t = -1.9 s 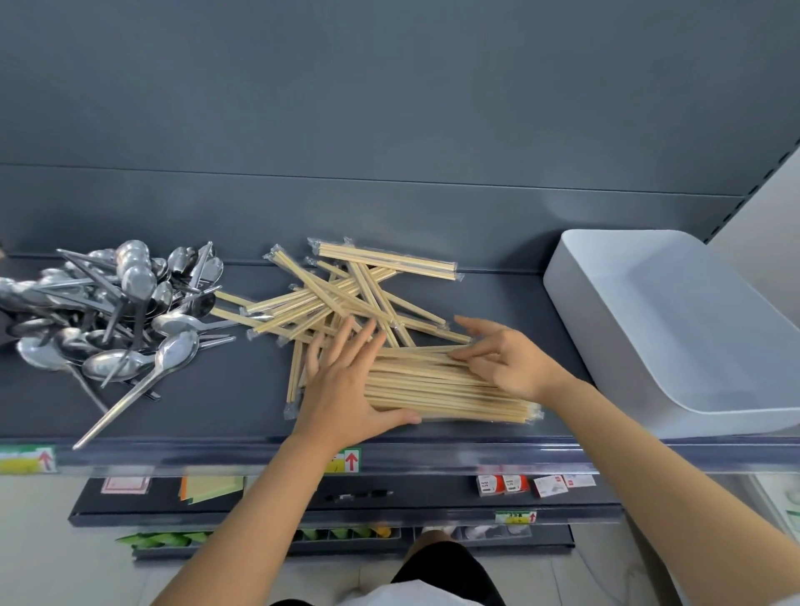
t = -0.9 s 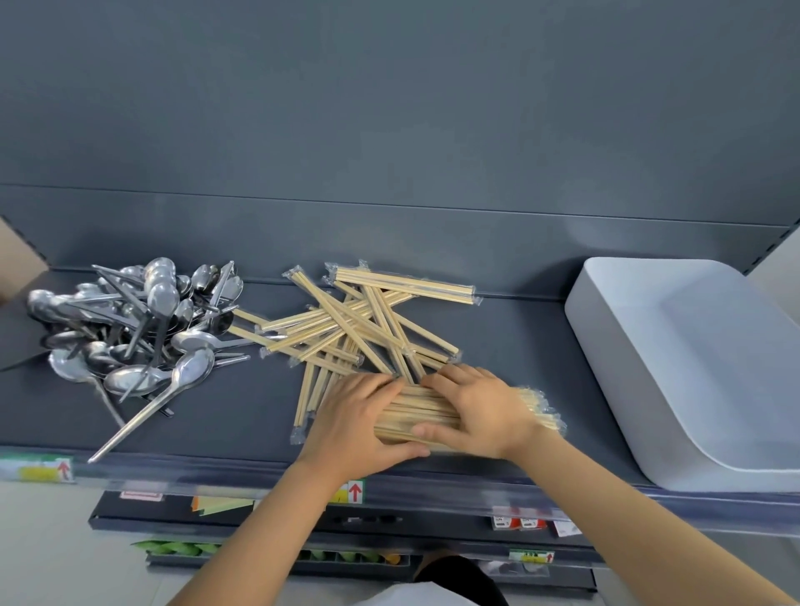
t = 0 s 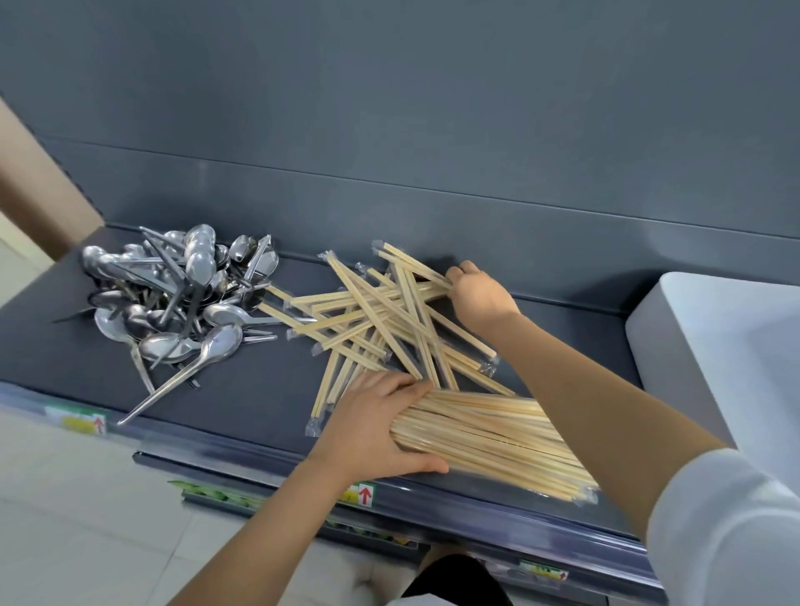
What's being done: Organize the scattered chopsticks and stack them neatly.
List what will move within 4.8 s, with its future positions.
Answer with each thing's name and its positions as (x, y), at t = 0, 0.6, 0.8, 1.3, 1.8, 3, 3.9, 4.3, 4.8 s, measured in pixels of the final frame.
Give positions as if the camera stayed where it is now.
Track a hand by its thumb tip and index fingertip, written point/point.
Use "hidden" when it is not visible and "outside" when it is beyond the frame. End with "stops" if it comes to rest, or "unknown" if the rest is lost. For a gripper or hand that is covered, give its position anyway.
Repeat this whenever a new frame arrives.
stack of wrapped wooden chopsticks: (479, 437) (469, 436) (471, 438) (462, 439) (474, 438) (477, 428) (466, 427) (469, 427) (477, 426)
few wrapped chopstick pairs: (440, 279) (425, 293) (431, 275) (464, 397) (487, 405) hidden hidden hidden hidden
small bunch of wrapped chopsticks: (366, 309) (366, 309) (366, 309) (366, 309) (366, 309) (366, 309) (385, 303) (419, 295) (454, 282)
left hand: (450, 465)/(436, 382) (449, 464)/(434, 376) (449, 463)/(433, 372) (441, 474)/(390, 336) (444, 472)/(377, 331) (447, 465)/(418, 374) stops
right hand: (466, 293)/(453, 283) (421, 299)/(429, 287) (427, 276)/(431, 255) (440, 409)/(451, 355) (461, 401)/(488, 389) (452, 427)/(461, 414) (422, 301)/(394, 273) (415, 293)/(400, 278) (466, 288)/(466, 281)

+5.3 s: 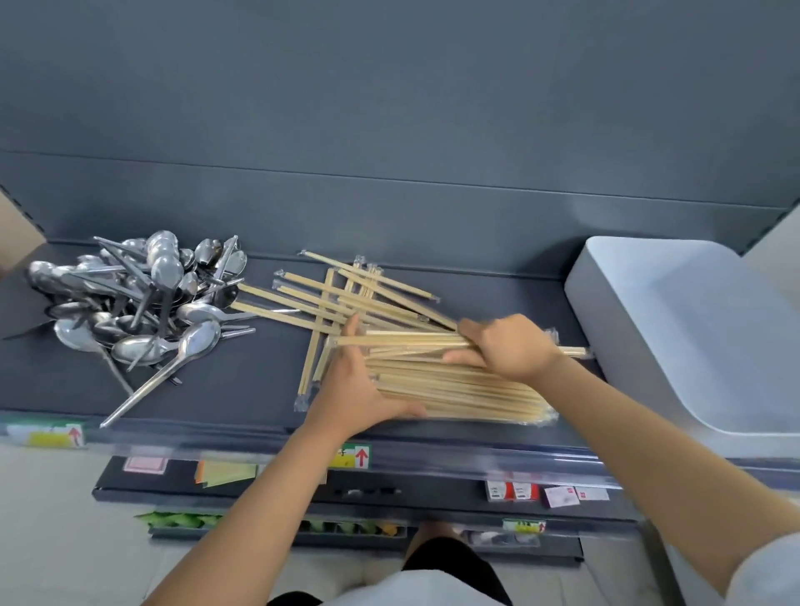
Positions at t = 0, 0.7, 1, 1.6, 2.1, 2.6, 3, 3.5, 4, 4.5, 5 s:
small bunch of wrapped chopsticks: (452, 342) (471, 354) (463, 353) (465, 351) hidden hidden hidden hidden hidden hidden hidden
left hand: (431, 414)/(362, 309) (428, 412)/(369, 317) (427, 411)/(373, 317) (426, 411)/(401, 346) (429, 407)/(403, 349) (430, 418)/(428, 348) (434, 417)/(433, 343) (438, 415)/(443, 342) (442, 418)/(444, 340) (442, 414)/(439, 337) (437, 415)/(427, 350)
right hand: (442, 367)/(472, 338) (473, 376)/(489, 345) (490, 353)/(492, 349) (437, 371)/(448, 316) (431, 363)/(460, 353) (477, 342)/(476, 318) (529, 335)/(539, 327) (540, 348)/(546, 343) (455, 383)/(472, 346) (414, 319)/(412, 328) (329, 331)/(346, 291)

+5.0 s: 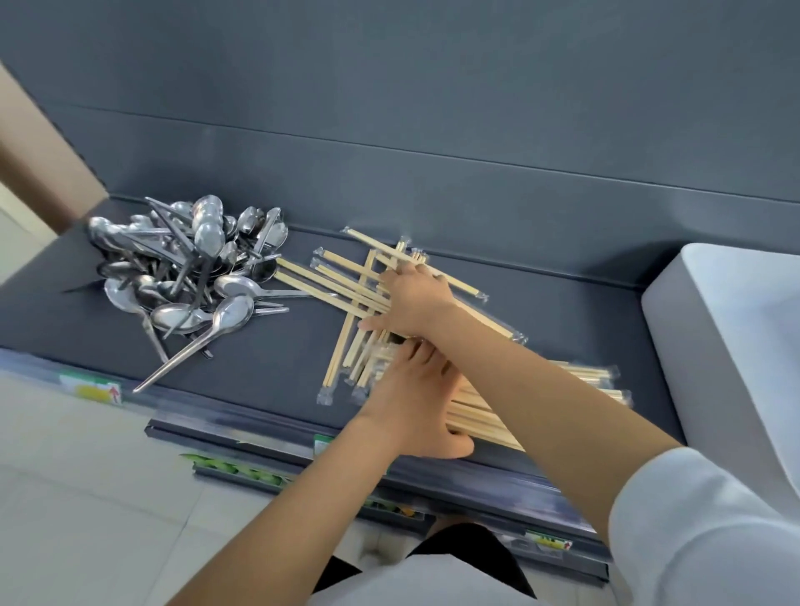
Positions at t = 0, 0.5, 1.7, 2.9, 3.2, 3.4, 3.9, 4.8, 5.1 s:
handful of wrapped chopsticks: (388, 300) (423, 293) (576, 142) (540, 181) (534, 203) (538, 227) (558, 216) (547, 244) (537, 262)
left hand: (467, 432)/(466, 356) (468, 434)/(471, 354) (474, 433)/(485, 349) stops
right hand: (362, 320)/(385, 277) (436, 296)/(431, 283) (556, 138)/(580, 183) (484, 206)/(517, 202) (477, 221)/(500, 229) (488, 227)/(516, 238) (515, 200)/(525, 194) (504, 238)/(516, 222) (494, 261)/(504, 257)

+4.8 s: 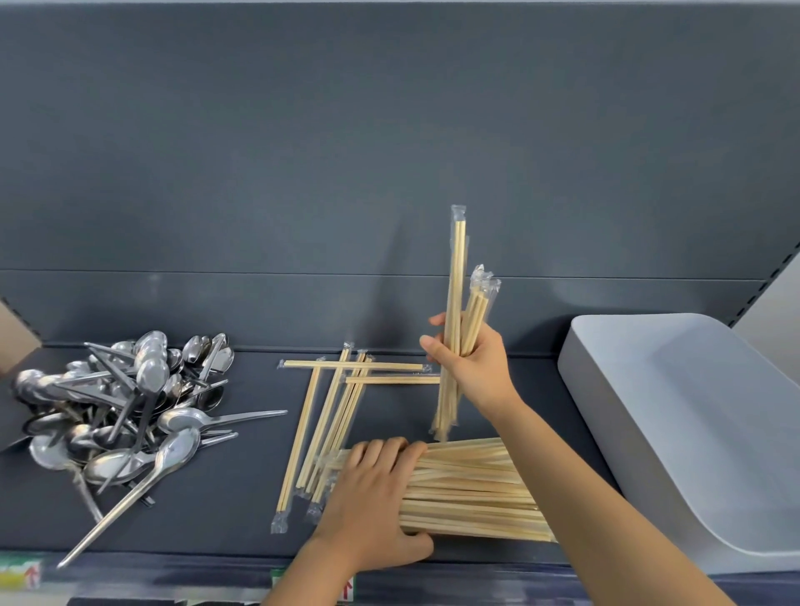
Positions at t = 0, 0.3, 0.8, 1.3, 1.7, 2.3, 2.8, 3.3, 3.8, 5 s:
stack of wrapped wooden chopsticks: (444, 489) (443, 489) (444, 488) (443, 484) (437, 484) (441, 482) (441, 482) (441, 481) (439, 481) (394, 455)
handful of wrapped chopsticks: (459, 340) (456, 354) (429, 361) (469, 428) hidden hidden hidden hidden hidden hidden
two wrapped chopstick pairs: (382, 372) (382, 372) (382, 372) (382, 372) (388, 373) (391, 383) (426, 420) (428, 430) hidden hidden
several wrapped chopstick pairs: (325, 426) (325, 426) (325, 426) (325, 426) (325, 426) (325, 426) (325, 426) (325, 426) (325, 426) (387, 408)
left hand: (432, 529)/(429, 436) (433, 530)/(428, 435) (432, 530)/(429, 437) (428, 545)/(425, 450) (438, 526)/(414, 421) (442, 520)/(411, 423) (445, 522)/(413, 421) (444, 525)/(412, 417) (443, 521)/(409, 422) (395, 500)/(361, 419)
right hand: (424, 339)/(431, 325) (421, 358)/(429, 354) (395, 377)/(433, 371) (415, 423)/(418, 427) (428, 384)/(415, 368) (396, 385)/(396, 381) (423, 426)/(447, 418) (438, 422)/(429, 425) (383, 392)/(358, 374) (396, 434)/(391, 397)

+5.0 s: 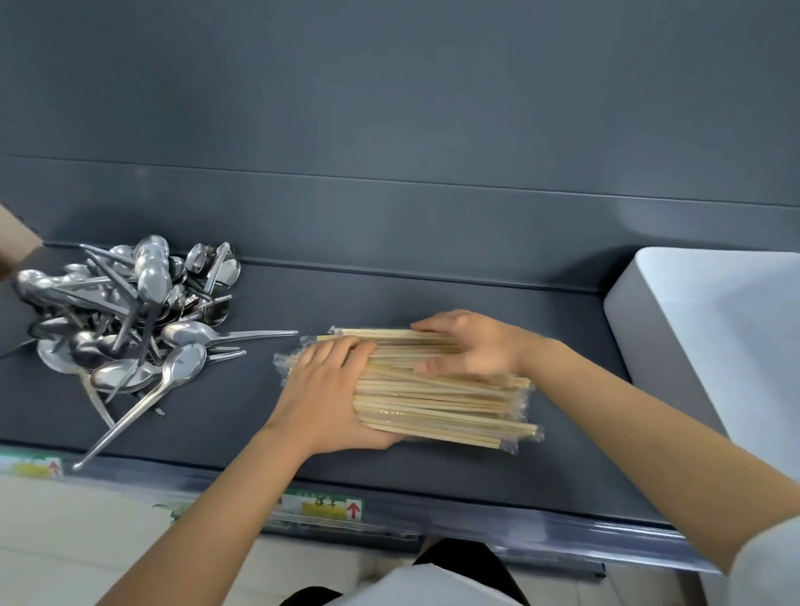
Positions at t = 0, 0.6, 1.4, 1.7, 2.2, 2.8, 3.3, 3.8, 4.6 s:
stack of wrapped wooden chopsticks: (410, 389) (398, 402) (401, 407) (401, 395) (399, 378) (405, 370) (407, 373) (404, 373) (402, 380)
left hand: (409, 436)/(377, 347) (369, 393)/(298, 323) (366, 446)/(301, 344) (359, 468)/(341, 355) (376, 401)/(312, 298) (366, 292)/(337, 283) (391, 332)/(371, 287) (387, 296)/(363, 284) (314, 343)/(304, 325)
right hand: (414, 368)/(411, 326) (500, 333)/(490, 337) (437, 439)/(520, 357) (433, 467)/(455, 372) (522, 317)/(539, 303) (514, 291)/(495, 295) (449, 329)/(473, 301) (419, 331)/(444, 300) (529, 359)/(502, 348)

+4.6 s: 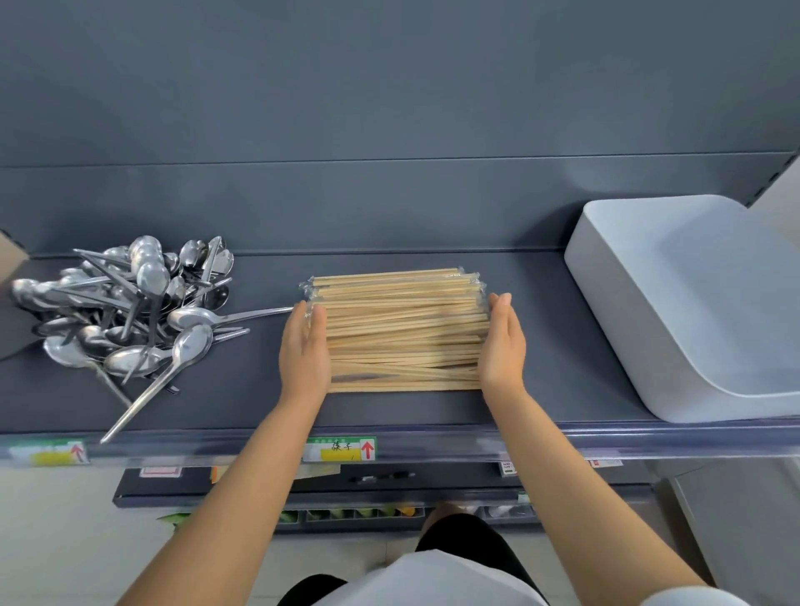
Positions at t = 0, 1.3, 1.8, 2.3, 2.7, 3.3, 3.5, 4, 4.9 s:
left hand: (316, 305)/(302, 296) (324, 251)/(329, 263) (364, 281)/(364, 263) (392, 306)/(372, 273) (390, 320)/(364, 276) (371, 389)/(361, 318) (368, 392)/(353, 314) (317, 331)/(299, 319) (289, 359)/(255, 327)
right hand: (505, 296)/(481, 296) (488, 242)/(459, 262) (436, 278)/(448, 264) (403, 310)/(421, 281) (399, 325)/(417, 286) (420, 384)/(425, 331) (431, 363)/(437, 320) (487, 327)/(483, 315) (386, 363)/(396, 326)

